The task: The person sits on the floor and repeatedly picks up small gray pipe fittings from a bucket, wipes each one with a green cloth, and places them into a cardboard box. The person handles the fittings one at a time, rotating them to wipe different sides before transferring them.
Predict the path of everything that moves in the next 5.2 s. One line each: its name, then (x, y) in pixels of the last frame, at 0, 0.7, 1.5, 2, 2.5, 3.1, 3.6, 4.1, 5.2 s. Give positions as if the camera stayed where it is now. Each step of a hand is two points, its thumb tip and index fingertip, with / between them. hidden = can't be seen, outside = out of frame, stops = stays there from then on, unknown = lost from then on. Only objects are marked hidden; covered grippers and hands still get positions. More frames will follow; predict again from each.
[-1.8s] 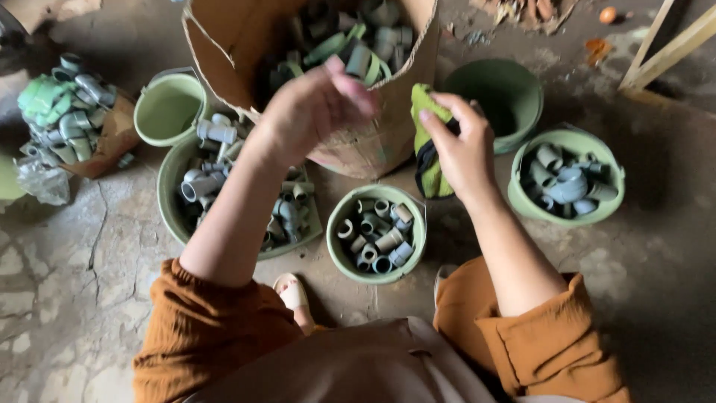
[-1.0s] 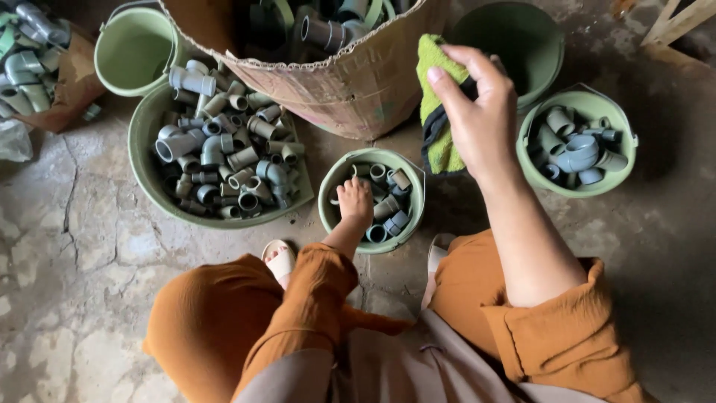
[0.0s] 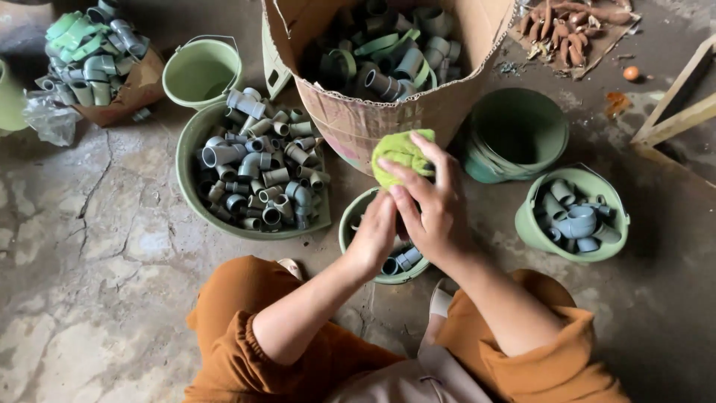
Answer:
green cloth with dark trim: (401, 157) (393, 172) (428, 163) (399, 170) (383, 200) (368, 181) (400, 208) (404, 170) (424, 204)
dark gray-green tee fitting: (396, 186) (364, 144) (412, 184) (381, 185) (342, 202) (380, 180) (342, 158) (388, 211) (390, 183)
left hand: (398, 191)/(416, 205) (346, 159)/(368, 151) (391, 201)/(408, 184) (351, 185)/(370, 193) (338, 160)/(343, 176) (402, 198)/(366, 164) (318, 144)/(334, 140) (379, 192)/(392, 209) (403, 204)/(373, 161)
right hand: (395, 184)/(380, 160) (390, 203)/(372, 188) (455, 162)/(440, 142) (399, 183)/(404, 156) (371, 218)/(377, 196) (385, 181)/(374, 184) (403, 209)/(401, 194) (408, 194)/(384, 186) (428, 167)/(413, 160)

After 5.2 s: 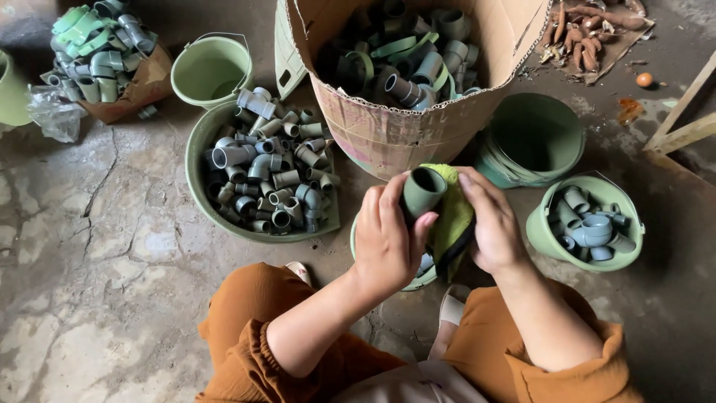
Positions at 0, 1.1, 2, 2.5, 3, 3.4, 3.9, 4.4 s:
green cloth with dark trim: (451, 215) (403, 201) (456, 192) (499, 168) (512, 164) (521, 157) (516, 156) (489, 167)
dark gray-green tee fitting: (422, 195) (352, 176) (433, 247) (388, 59) hidden hidden hidden hidden
left hand: (435, 217)/(404, 172) (328, 154)/(360, 161) (442, 282)/(422, 224) (383, 34)/(400, 37) outside (449, 251)/(429, 250) (380, 257)/(382, 252) (410, 176)/(413, 185)
right hand: (456, 177)/(440, 169) (407, 223)/(393, 222) (462, 167)/(462, 165) (528, 131)/(523, 132) (541, 127)/(534, 129) (556, 122)/(544, 117) (546, 121)/(538, 127) (507, 125)/(504, 131)

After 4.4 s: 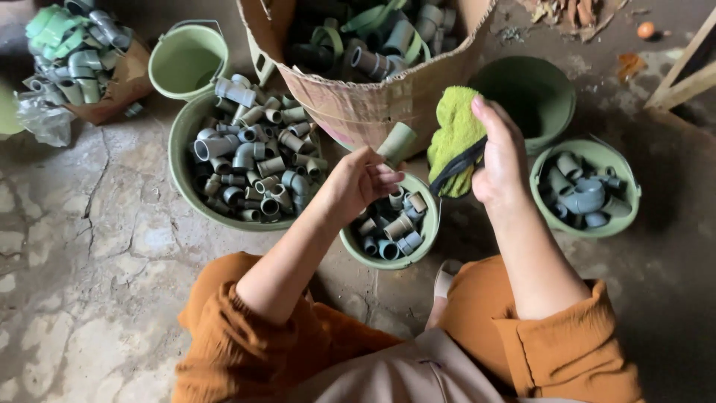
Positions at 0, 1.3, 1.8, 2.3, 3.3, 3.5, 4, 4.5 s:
green cloth with dark trim: (456, 141) (389, 165) (410, 147) (394, 158) (390, 152) (387, 166) (393, 161) (386, 160)
small gray-green pipe fitting: (394, 146) (331, 125) (387, 161) (379, 159) (368, 166) (364, 156) (363, 152) (358, 154)
left hand: (382, 157)/(386, 166) (327, 140)/(320, 110) (384, 181)/(376, 142) (384, 170)/(374, 145) (377, 172)/(366, 155) (360, 160)/(358, 146) (357, 159)/(353, 132) (366, 158)/(360, 143)
right hand: (470, 96)/(470, 102) (399, 167)/(403, 137) (434, 158)/(429, 139) (397, 177)/(403, 125) (396, 166)/(392, 129) (384, 183)/(388, 147) (386, 171)/(394, 147) (380, 175)/(383, 154)

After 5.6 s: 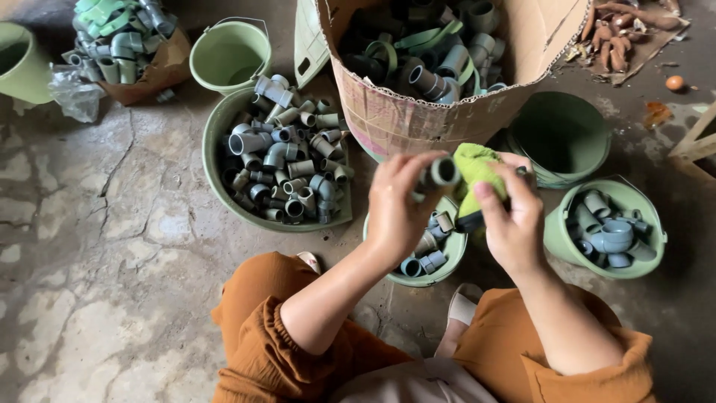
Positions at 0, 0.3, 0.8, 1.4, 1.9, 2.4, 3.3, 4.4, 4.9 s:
green cloth with dark trim: (477, 182) (507, 176) (539, 160) (561, 160) (556, 159) (536, 158) (480, 205) (467, 192) (447, 191)
small gray-green pipe fitting: (440, 174) (464, 199) (434, 85) hidden hidden hidden hidden hidden hidden
teal-blue tee fitting: hidden hidden hidden hidden hidden (419, 235) (435, 194) (393, 158) (408, 167)
left hand: (449, 191)/(440, 156) (475, 201)/(476, 186) (444, 80)/(448, 83) (504, 91)/(515, 91) (409, 269)/(404, 257) (403, 228)/(407, 222) (439, 183)/(426, 167) (373, 134)/(391, 142) (383, 134)/(406, 144)
right hand: (470, 185)/(472, 171) (507, 151)/(511, 146) (555, 122)/(546, 123) (585, 120)/(566, 126) (578, 120)/(563, 128) (551, 121)/(537, 124) (449, 196)/(456, 174) (471, 197)/(467, 182) (445, 213)/(441, 206)

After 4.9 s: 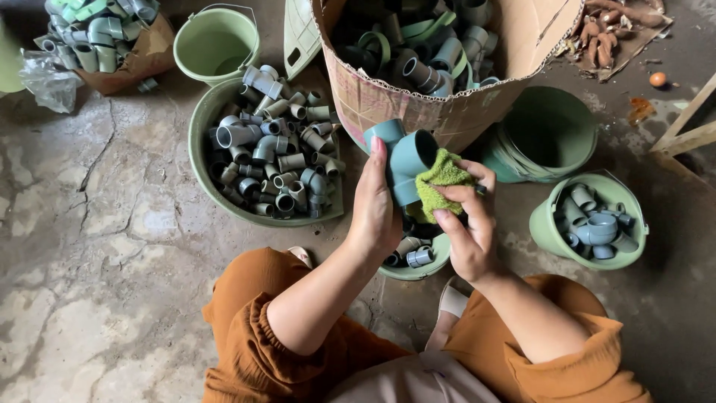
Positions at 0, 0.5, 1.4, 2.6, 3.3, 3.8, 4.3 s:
green cloth with dark trim: (443, 185) (456, 182) (461, 173) (474, 163) (445, 191) (483, 196) (458, 165)
teal-blue tee fitting: (403, 160) (420, 170) (435, 212) (436, 180) (402, 165) (447, 167) (400, 157)
left hand: (378, 126)/(401, 138) (392, 146)/(420, 149) (410, 214)/(425, 174) (430, 179)/(417, 163) (397, 157)/(398, 151) (446, 181)/(436, 146) (407, 154)/(403, 152)
right hand: (441, 207)/(437, 199) (452, 203)/(452, 186) (463, 191)/(443, 179) (479, 181)/(473, 142) (419, 207)/(435, 167) (480, 160)/(494, 150) (442, 185)/(428, 166)

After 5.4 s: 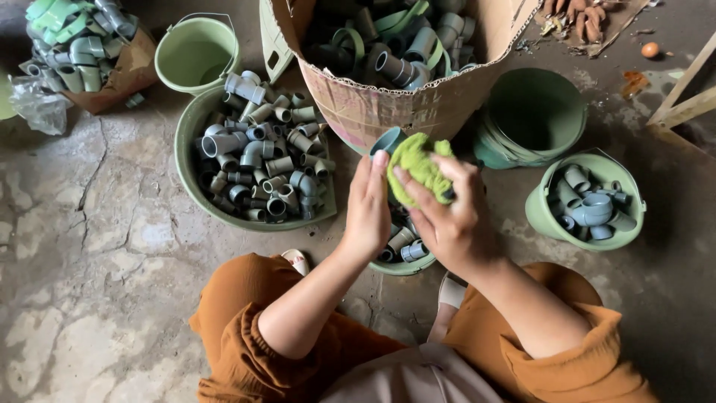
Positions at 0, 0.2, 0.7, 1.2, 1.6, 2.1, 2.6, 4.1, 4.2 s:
green cloth with dark trim: (421, 169) (422, 175) (490, 154) (505, 139) (515, 138) (512, 139) (446, 132) (432, 156) (432, 155)
teal-blue tee fitting: (388, 148) (382, 148) (364, 103) (401, 83) (427, 69) (457, 53) stops
small blue-gray pipe fitting: (414, 251) (414, 251) (414, 251) (414, 251) (412, 237) (409, 221) (417, 156) (437, 185) (423, 173)
left hand: (381, 158)/(396, 161) (364, 142)/(386, 145) (369, 108)/(380, 111) unknown
right hand: (410, 199)/(406, 172) (420, 199)/(400, 186) (494, 124)/(500, 109) (523, 108)/(519, 97) (535, 105)/(533, 93) (527, 108)/(519, 97) (432, 152)/(442, 121) (470, 151)/(438, 163) (445, 163)/(435, 150)

